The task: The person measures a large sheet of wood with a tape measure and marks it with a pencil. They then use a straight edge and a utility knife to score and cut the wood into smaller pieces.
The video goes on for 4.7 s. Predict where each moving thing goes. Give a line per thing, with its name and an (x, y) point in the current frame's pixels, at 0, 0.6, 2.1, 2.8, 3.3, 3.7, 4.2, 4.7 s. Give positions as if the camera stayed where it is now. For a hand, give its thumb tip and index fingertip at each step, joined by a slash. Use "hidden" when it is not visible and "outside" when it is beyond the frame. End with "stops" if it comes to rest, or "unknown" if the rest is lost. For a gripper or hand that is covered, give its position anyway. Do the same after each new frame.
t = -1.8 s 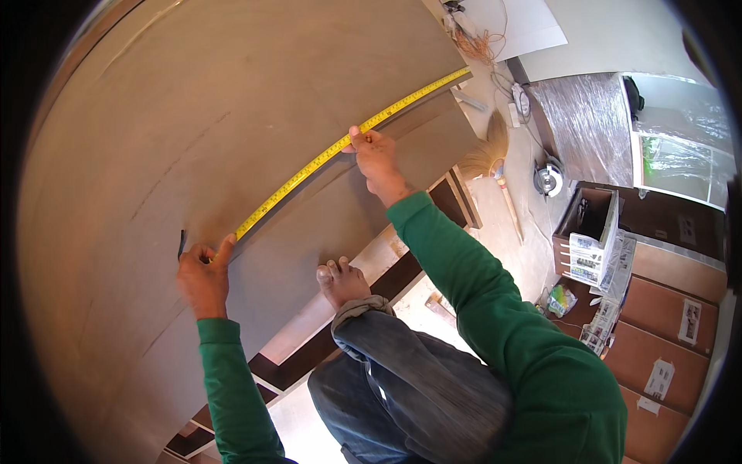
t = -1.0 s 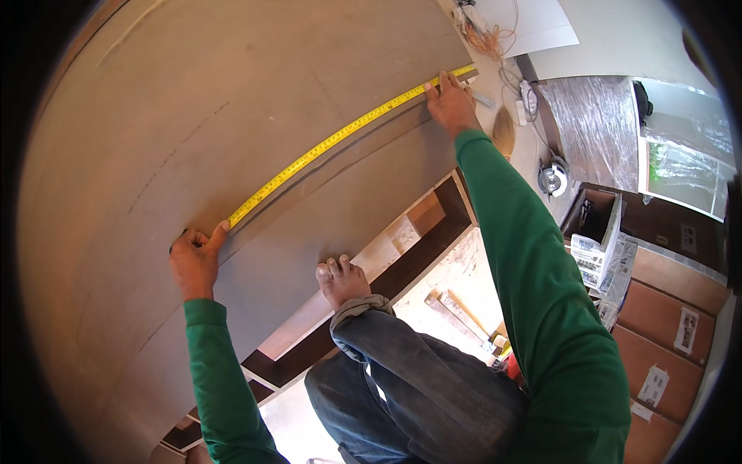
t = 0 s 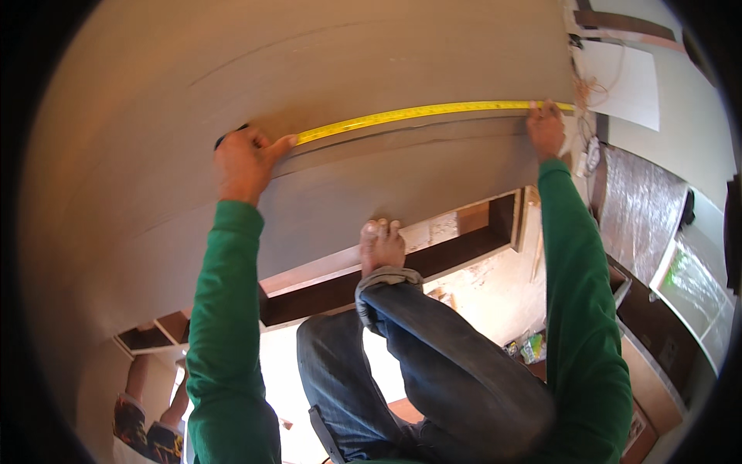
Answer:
short yellow pencil: hidden hidden (541, 104) (488, 67) (342, 101) (341, 114) stops
left hand: (292, 142)/(262, 156) (294, 142)/(264, 152) (296, 136)/(265, 146) (291, 138)/(260, 147) (300, 135)/(264, 132) (303, 135)/(266, 131) (299, 135)/(269, 143) (300, 139)/(269, 133)
right hand: (532, 103)/(548, 100) (533, 104)/(547, 100) (533, 101)/(546, 98) (510, 37)/(477, 43) (329, 105)/(329, 100) (332, 118)/(334, 115) stops

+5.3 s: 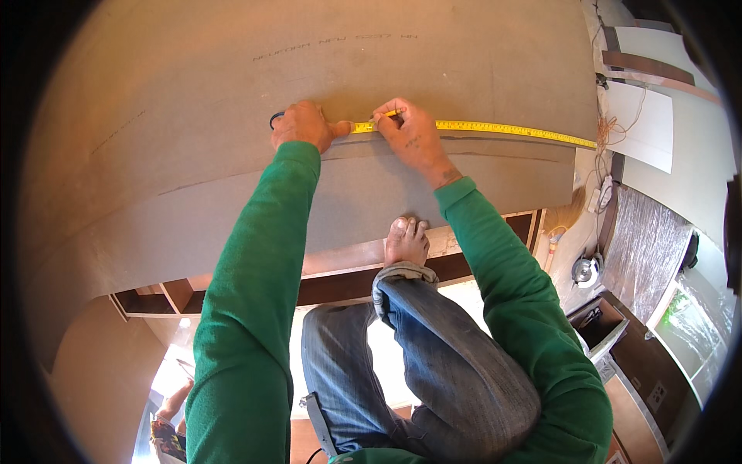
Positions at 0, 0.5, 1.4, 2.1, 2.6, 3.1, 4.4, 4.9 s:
yellow and black tape measure: (311, 125) (311, 125) (329, 176) (359, 324) (303, 369) (317, 377) hidden hidden
left hand: (348, 130)/(318, 125) (347, 127)/(316, 132) (347, 182)/(328, 179) (366, 298)/(369, 314) (317, 356)/(317, 364) (326, 381)/(316, 370) (477, 370)/(466, 366) (510, 359)/(501, 351)
right hand: (381, 117)/(382, 116) (381, 116)/(383, 115) (512, 236)/(510, 232) (459, 364)/(453, 362) (482, 345)/(476, 346) (511, 350)/(503, 340) (527, 397)/(525, 395) (579, 362)/(577, 361)

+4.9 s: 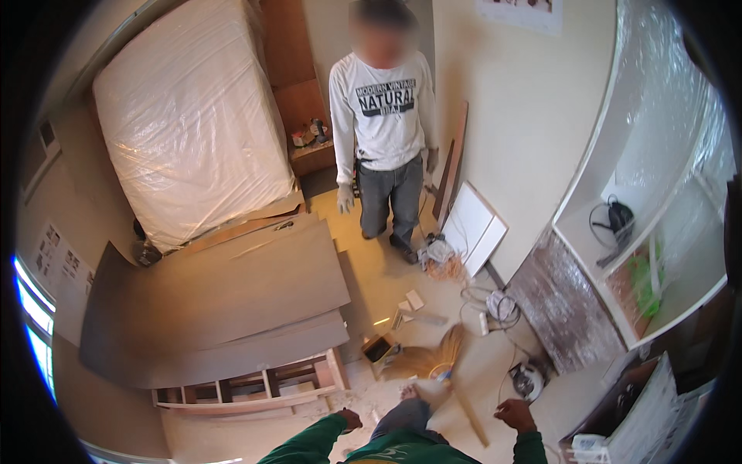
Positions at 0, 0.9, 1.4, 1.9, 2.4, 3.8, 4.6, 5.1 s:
yellow and black tape measure: hidden hidden hidden (328, 438) hidden (342, 179) (306, 218) (278, 238)
left hand: (363, 430)/(360, 428) (397, 418)/(385, 428) (386, 424)/(371, 441) (337, 422)/(334, 430) (311, 383)/(309, 384) (346, 186)/(338, 189) (343, 222)/(346, 233) (343, 209)/(348, 215)
right hand: (494, 416)/(500, 418) (521, 386)/(525, 390) (409, 387)/(412, 382) (363, 334)/(370, 334) (495, 300)/(504, 306) (340, 183)/(344, 192) (303, 224)/(313, 222) (278, 244)/(280, 240)

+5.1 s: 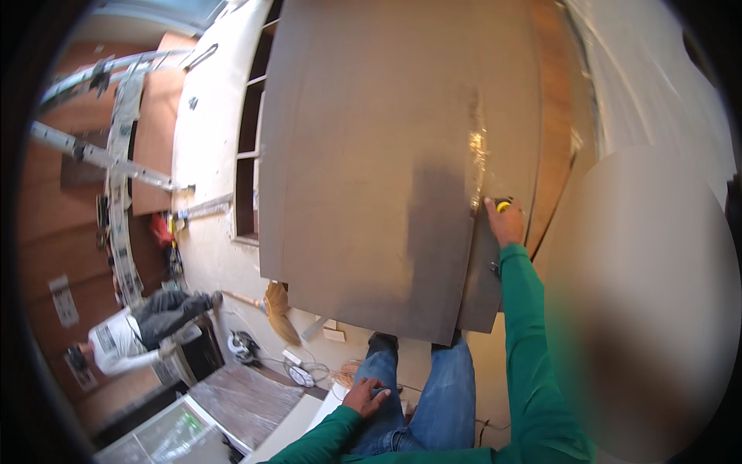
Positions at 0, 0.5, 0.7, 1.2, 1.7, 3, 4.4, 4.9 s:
large brown wood sheet: (388, 93) (388, 93) (388, 93) (388, 93) (388, 93) (388, 93) (388, 93) (379, 128)
left hand: (388, 395)/(382, 388) (379, 375)/(370, 363) (358, 359)/(350, 346) (303, 313)/(298, 303) (312, 229)/(289, 198) (321, 228)/(302, 189) (313, 241)/(292, 224) (314, 241)/(301, 225)
right hand: (485, 201)/(510, 203) (498, 219)/(526, 212) (473, 254)/(499, 239) (330, 213)/(358, 189) (331, 216)/(366, 189) (327, 219)/(361, 195) (326, 210)/(359, 184) (437, 241)/(467, 250)

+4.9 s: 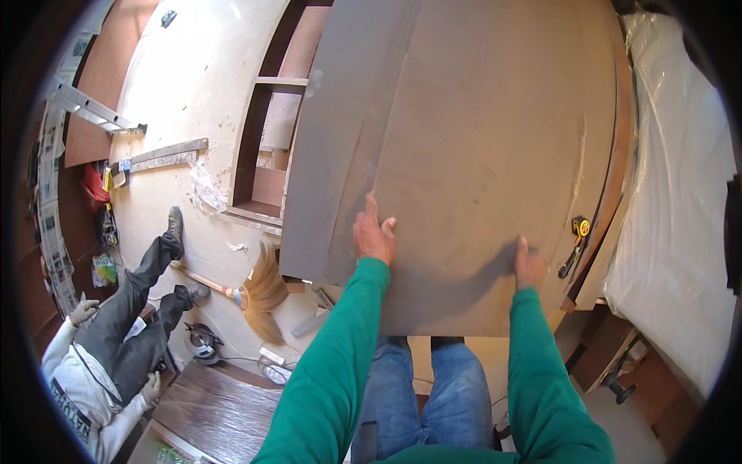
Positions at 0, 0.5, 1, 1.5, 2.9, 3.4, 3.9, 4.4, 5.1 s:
large brown wood sheet: (487, 104) (498, 113) (504, 127) (508, 127) (499, 126) stops
black and yellow utility knife: (572, 259) (572, 259) (572, 259) (572, 259) (571, 290) (584, 295) (576, 312) (520, 368) (479, 391)
long wooden straight edge plank: (620, 157) (620, 157) (620, 157) (620, 157) (665, 229) (678, 237) (672, 266) (564, 428) (610, 356)
left hand: (395, 223)/(375, 196) (399, 234)/(386, 203) (387, 230)/(374, 204) (369, 229)/(361, 199) (459, 307)/(454, 297) (445, 310)/(438, 301) (435, 336)/(434, 322) (341, 344)/(344, 337) (481, 307)/(476, 291)
right hand: (523, 242)/(540, 254) (524, 293)/(525, 318) (511, 324)/(494, 334) (570, 295)/(585, 310) (556, 290)/(579, 296) (569, 296)/(583, 298) (580, 290)/(573, 282) (537, 338)/(527, 326) (474, 380)/(468, 364)

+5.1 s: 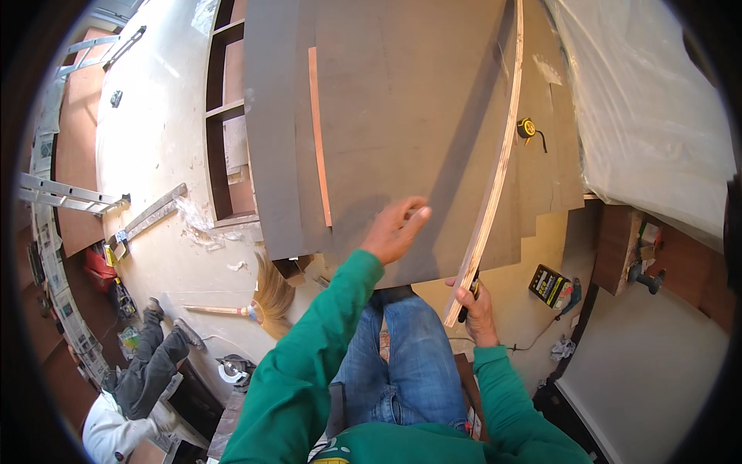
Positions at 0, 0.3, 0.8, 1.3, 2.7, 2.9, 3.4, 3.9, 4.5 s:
black and yellow utility knife: (468, 299) (464, 285) (450, 276) (388, 283) (352, 280) (355, 281) (360, 286) (361, 285) (356, 291)
long wooden straight edge plank: (506, 151) (501, 142) (487, 127) (413, 121) (322, 113) (333, 117) (344, 126) (346, 123) (345, 133)
left hand: (427, 211)/(423, 204) (500, 166)/(473, 156) (479, 158)/(465, 162) (396, 155)/(390, 170) (318, 172)/(323, 190) (325, 173)/(329, 192) (333, 183)/(336, 200) (342, 181)/(330, 199) (368, 155)/(320, 138)
right hand: (459, 290)/(455, 282) (445, 292)/(452, 282) (417, 283)/(450, 271) (358, 295)/(409, 279) (328, 292)/(376, 270) (332, 293)/(379, 273) (338, 301)/(383, 281) (345, 296)/(383, 277) (351, 294)/(383, 282)

